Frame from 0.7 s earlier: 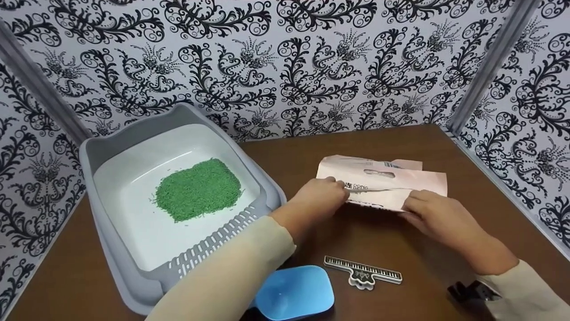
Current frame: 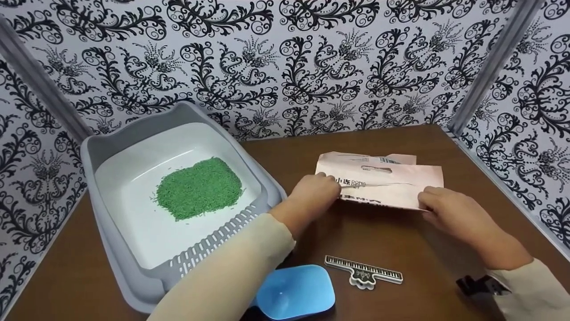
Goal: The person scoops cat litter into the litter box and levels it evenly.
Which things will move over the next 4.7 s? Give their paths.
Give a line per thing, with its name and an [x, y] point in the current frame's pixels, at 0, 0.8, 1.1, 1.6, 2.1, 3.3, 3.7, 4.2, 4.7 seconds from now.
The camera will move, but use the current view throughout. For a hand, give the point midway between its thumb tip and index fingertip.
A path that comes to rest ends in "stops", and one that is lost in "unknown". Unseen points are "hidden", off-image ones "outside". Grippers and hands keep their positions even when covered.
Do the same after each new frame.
black and white bag clip: [362, 271] [362, 271] [361, 270] [361, 270] [361, 269] [361, 254] [363, 240] [369, 226] [375, 211]
right hand: [429, 215] [371, 272] [365, 289] [370, 289] [369, 284] [367, 260] [370, 247] [379, 233] [382, 223]

